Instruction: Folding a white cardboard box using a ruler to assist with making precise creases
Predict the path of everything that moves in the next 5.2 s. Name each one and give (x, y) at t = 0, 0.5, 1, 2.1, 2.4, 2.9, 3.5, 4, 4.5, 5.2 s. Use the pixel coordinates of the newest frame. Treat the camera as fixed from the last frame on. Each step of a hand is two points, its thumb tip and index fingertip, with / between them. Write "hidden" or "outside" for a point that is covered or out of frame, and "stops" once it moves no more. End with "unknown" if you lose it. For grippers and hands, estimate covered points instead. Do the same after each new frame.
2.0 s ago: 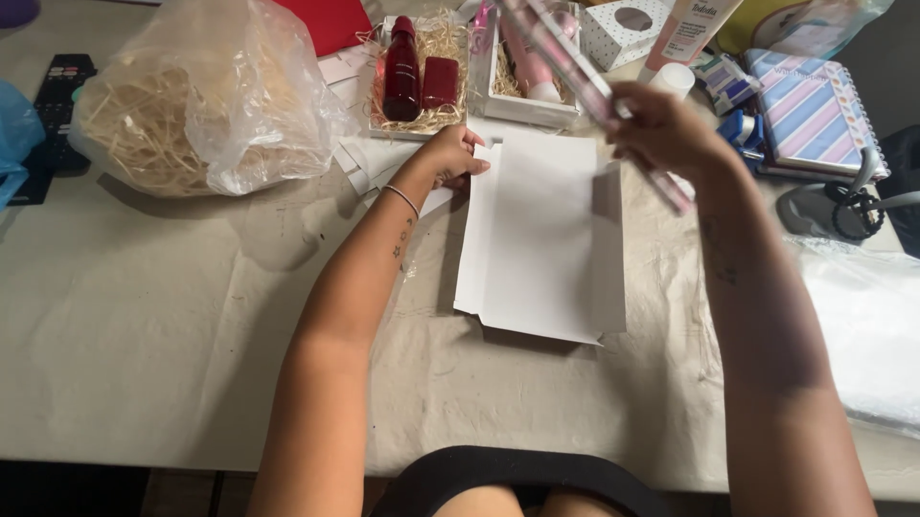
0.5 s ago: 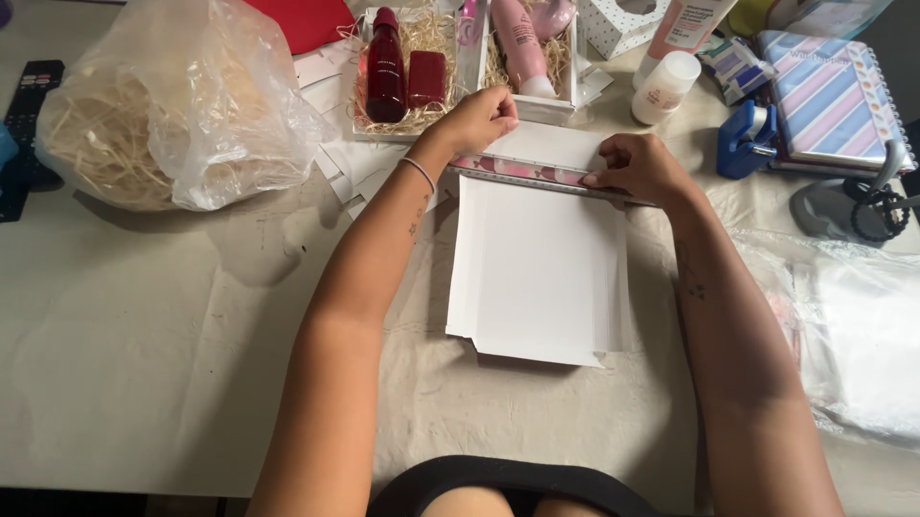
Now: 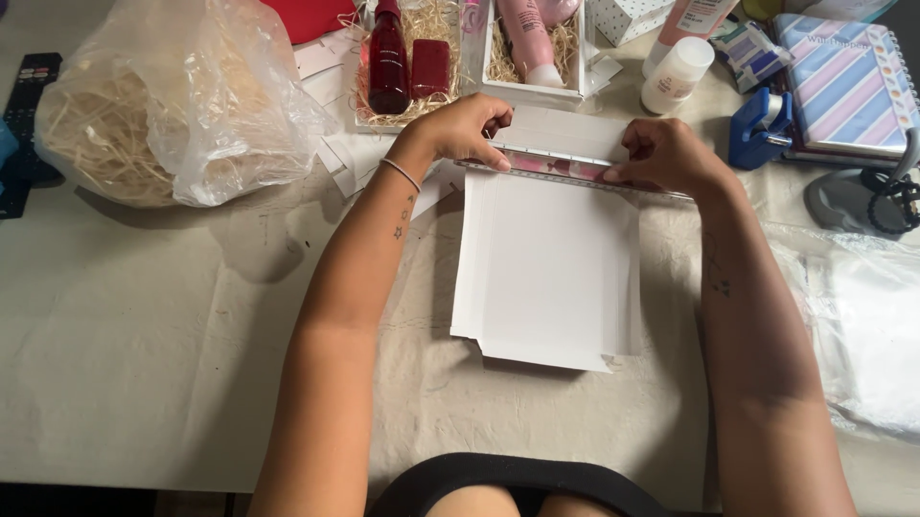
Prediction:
white cardboard box blank: (549, 244) (544, 244) (545, 245) (545, 247) (547, 254) (542, 254) (540, 264) (546, 265) (543, 262) (542, 259)
left hand: (506, 171)/(498, 133) (504, 161)/(508, 135) (507, 165)/(516, 140) (512, 171)/(524, 145) (503, 166)/(514, 148) (505, 172)/(515, 154) (501, 176)/(521, 160) (517, 176)/(526, 172) (526, 177)/(534, 168) (535, 188)/(528, 169)
right hand: (610, 179)/(634, 161) (621, 185)/(626, 156) (620, 186)/(625, 161) (620, 179)/(624, 168) (615, 180)/(622, 173) (602, 184)/(603, 174) (594, 181)/(578, 166) (566, 201)/(575, 182) (544, 183)/(538, 167) (586, 186)/(584, 174)

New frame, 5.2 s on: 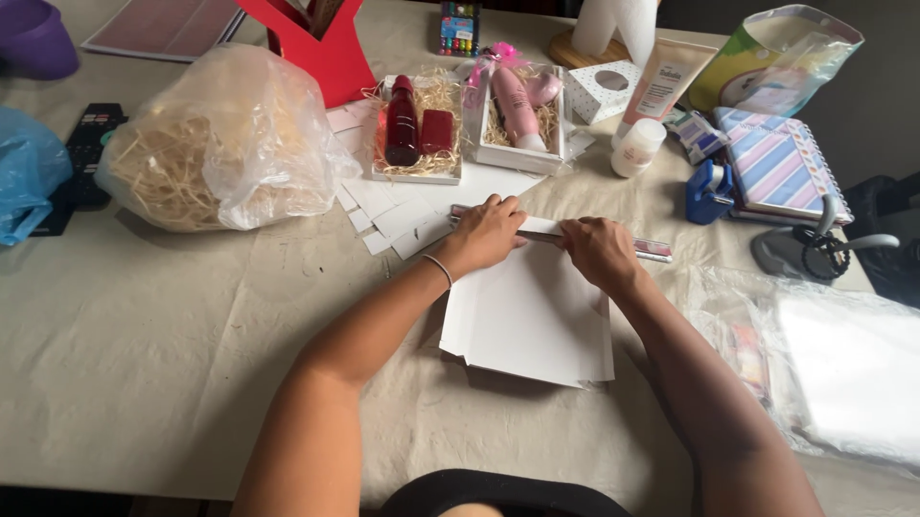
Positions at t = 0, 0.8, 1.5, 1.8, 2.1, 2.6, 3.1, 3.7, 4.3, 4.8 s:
white cardboard box blank: (529, 306) (544, 326) (537, 328) (537, 326) (540, 325) (540, 324) (538, 321) (538, 321) (537, 318) (536, 309)
pink patterned ruler: (561, 234) (542, 251) (540, 247) (539, 247) (539, 244) (538, 244) (537, 240) (536, 241) (538, 239) (543, 235)
left hand: (522, 243)/(517, 226) (501, 223)/(503, 214) (495, 249)/(500, 218) (489, 256)/(495, 225) (491, 257)/(496, 228) (488, 251)/(496, 221) (486, 249)/(496, 215) (488, 254)/(497, 221) (488, 249)/(499, 214) (490, 249)/(508, 212)
right hand: (567, 242)/(565, 232) (579, 266)/(577, 228) (570, 259)/(574, 226) (567, 254)/(573, 224) (564, 248)/(572, 231) (565, 246)/(570, 231) (561, 244)/(563, 231) (562, 244)/(561, 229) (562, 241)/(562, 229) (563, 235)/(552, 213)

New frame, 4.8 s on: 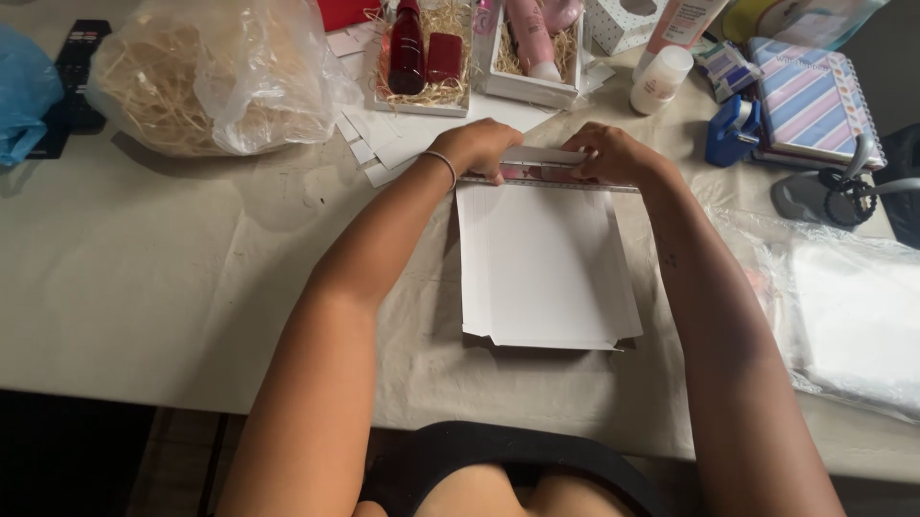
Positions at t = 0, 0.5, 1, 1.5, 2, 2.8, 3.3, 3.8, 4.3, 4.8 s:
white cardboard box blank: (543, 253) (533, 264) (523, 274) (521, 271) (522, 276) (529, 276) (529, 276) (535, 278) stops
pink patterned ruler: (555, 175) (552, 184) (545, 192) (542, 186) (542, 187) (544, 194) (548, 193) (548, 196) (555, 194) (557, 199)
left hand: (499, 188)/(520, 149) (494, 196)/(501, 171) (488, 197)/(505, 169) (500, 185)/(512, 161) (500, 185)/(511, 161) (498, 193)/(509, 173) (500, 193)/(511, 176) (501, 191)/(509, 181) (509, 185)/(514, 179) (514, 196)/(517, 187)
right hand: (576, 176)/(566, 152) (571, 187)/(564, 170) (551, 199)/(550, 187) (571, 187)/(566, 169) (569, 189)/(563, 174) (563, 194)/(555, 179) (557, 195)/(548, 178) (561, 192)/(551, 182) (537, 204)/(536, 192) (545, 211)/(541, 192)

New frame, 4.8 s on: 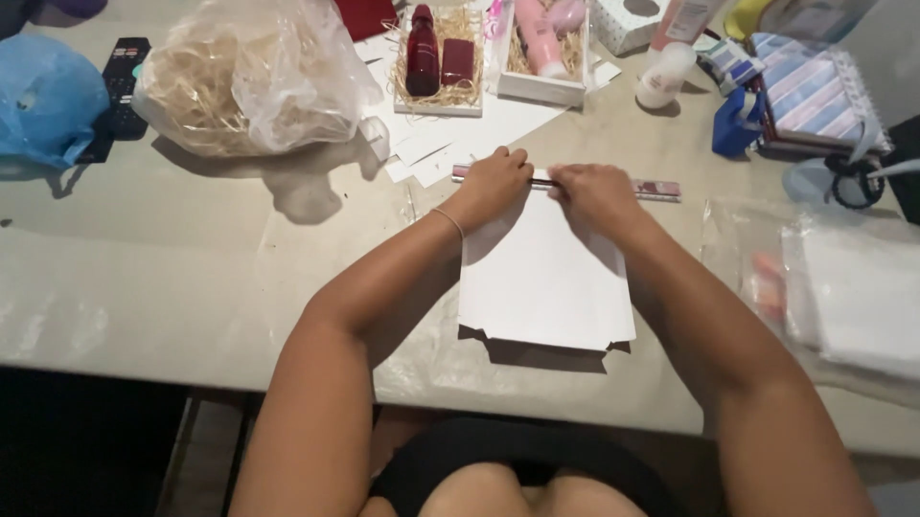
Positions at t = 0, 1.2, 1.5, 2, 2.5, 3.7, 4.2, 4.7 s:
left hand: (523, 181)/(526, 173) (525, 173)/(522, 151) (524, 150)/(523, 148) (504, 159)/(515, 151) (501, 173)/(508, 160) (501, 167)/(518, 155) (503, 168)/(525, 161) (506, 167)/(527, 158)
right hand: (554, 193)/(549, 176) (587, 196)/(585, 169) (593, 199)/(593, 166) (573, 178)/(576, 159) (582, 181)/(581, 168) (576, 174)/(567, 157) (571, 173)/(556, 159) (560, 174)/(555, 156)

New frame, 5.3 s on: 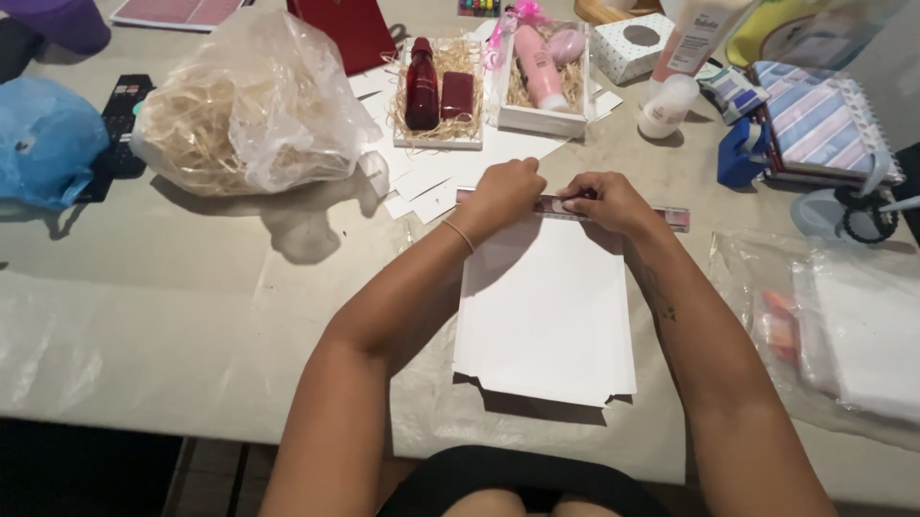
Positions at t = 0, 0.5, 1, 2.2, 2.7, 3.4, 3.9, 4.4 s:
left hand: (533, 202)/(536, 194) (528, 204)/(531, 200) (539, 206)/(542, 200) (546, 209)/(541, 205) (542, 214)/(544, 201) (559, 229)/(547, 209) (558, 228)/(548, 202) (545, 232)/(535, 212)
right hand: (563, 207)/(559, 195) (565, 206)/(564, 197) (562, 216)/(560, 204) (557, 216)/(556, 203) stops

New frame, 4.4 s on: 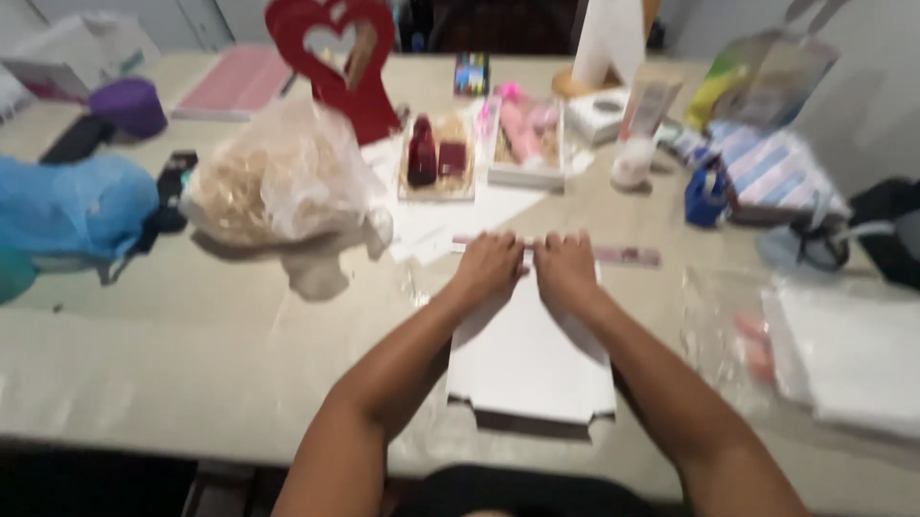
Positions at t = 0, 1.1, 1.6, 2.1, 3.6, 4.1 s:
pink patterned ruler: (555, 250) (555, 248) (554, 247) (558, 236) (585, 226) (585, 226)
left hand: (527, 269)/(518, 253) (530, 265)/(521, 243) (527, 264)/(526, 230) (532, 279)/(523, 262) (528, 274)/(516, 239) (526, 288)/(516, 229)
right hand: (538, 261)/(536, 248) (533, 257)/(536, 242) (579, 255)/(575, 220) (588, 241)/(576, 221) (532, 260)/(546, 242) (535, 263)/(543, 222)

